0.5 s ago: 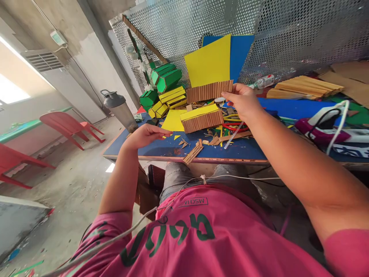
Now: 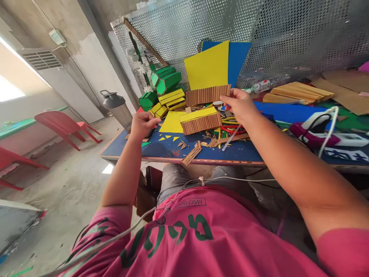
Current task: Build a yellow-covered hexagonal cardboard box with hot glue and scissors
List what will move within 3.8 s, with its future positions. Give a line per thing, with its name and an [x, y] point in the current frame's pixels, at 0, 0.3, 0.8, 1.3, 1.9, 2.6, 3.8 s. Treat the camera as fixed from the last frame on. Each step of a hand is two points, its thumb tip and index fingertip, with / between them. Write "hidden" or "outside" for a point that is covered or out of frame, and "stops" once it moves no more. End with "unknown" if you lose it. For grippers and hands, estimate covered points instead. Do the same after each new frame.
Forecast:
left hand: [162, 119]/[157, 124] [162, 124]/[163, 123] [141, 118]/[150, 128] [147, 114]/[154, 129] [172, 130]/[181, 148] [156, 141]/[180, 151] [171, 141]/[187, 157]

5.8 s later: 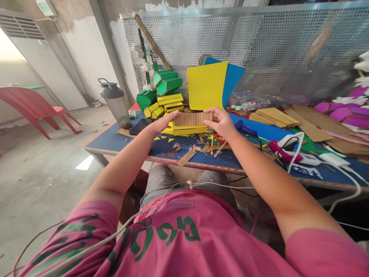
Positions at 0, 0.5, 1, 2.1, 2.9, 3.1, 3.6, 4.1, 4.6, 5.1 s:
corrugated cardboard strip: [193, 119] [191, 121] [191, 121] [191, 121] [191, 123] [191, 123] [191, 123] [191, 124] [190, 124] [193, 126]

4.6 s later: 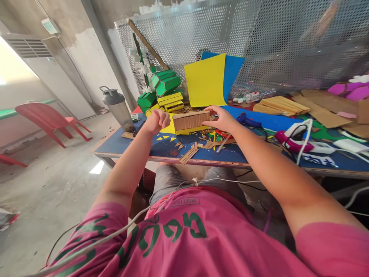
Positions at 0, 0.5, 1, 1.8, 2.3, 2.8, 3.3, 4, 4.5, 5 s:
left hand: [156, 109]/[161, 124] [169, 117]/[177, 144] [194, 124]/[193, 150] [197, 128]/[185, 153] [197, 131]/[186, 153] [191, 129]/[185, 152] [196, 129]/[185, 152] [191, 128]/[184, 149] [196, 127]/[187, 155] [191, 128]/[189, 155]
right hand: [202, 124]/[204, 112] [203, 123]/[204, 113] [189, 136]/[191, 131] [190, 137]/[188, 136] [192, 134]/[186, 134] [196, 130]/[194, 132] [198, 131]/[194, 133] stops

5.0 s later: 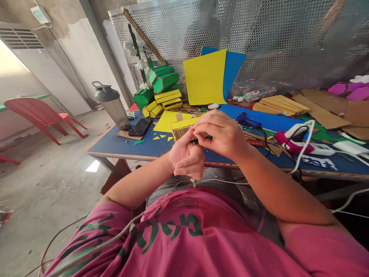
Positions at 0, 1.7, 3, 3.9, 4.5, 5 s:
yellow-covered corrugated cardboard box: [184, 128] [192, 129] [197, 119] [191, 120] [186, 111] [186, 111]
left hand: [189, 127]/[186, 156] [181, 108]/[183, 106] [178, 113]/[176, 116] [176, 90]/[172, 106] [189, 112]/[169, 131] [189, 113]/[169, 132]
right hand: [197, 133]/[194, 135] [207, 140]/[196, 115] [204, 132]/[206, 108] [198, 129]/[200, 108] [183, 121]/[185, 113] [189, 113]/[189, 114]

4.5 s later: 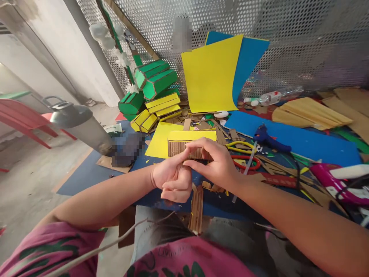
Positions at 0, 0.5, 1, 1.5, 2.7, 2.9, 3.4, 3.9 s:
left hand: [192, 146]/[162, 184] [193, 147]/[163, 186] [191, 146]/[163, 187] [192, 147]/[167, 191] [190, 146]/[166, 191] [191, 146]/[165, 192] [190, 144]/[170, 196] [192, 143]/[182, 199]
right hand: [183, 162]/[187, 149] [193, 151]/[193, 150] [193, 158]/[190, 161] [193, 157]/[191, 162] [193, 159]/[190, 163] [193, 158]/[190, 162] [191, 159]/[190, 162] [194, 155]/[191, 160]

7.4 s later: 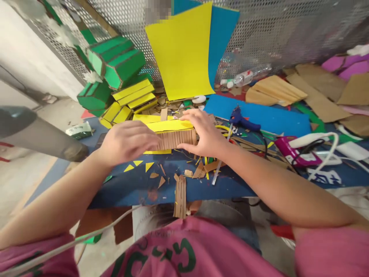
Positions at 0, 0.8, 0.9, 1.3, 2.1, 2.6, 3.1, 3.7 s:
yellow-covered corrugated cardboard box: [172, 135] [173, 126] [173, 126] [166, 133] [165, 140] stops
right hand: [180, 144]/[179, 121] [184, 133]/[184, 114] [184, 133]/[184, 114] [182, 145]/[178, 125] [178, 145]/[176, 123] stops

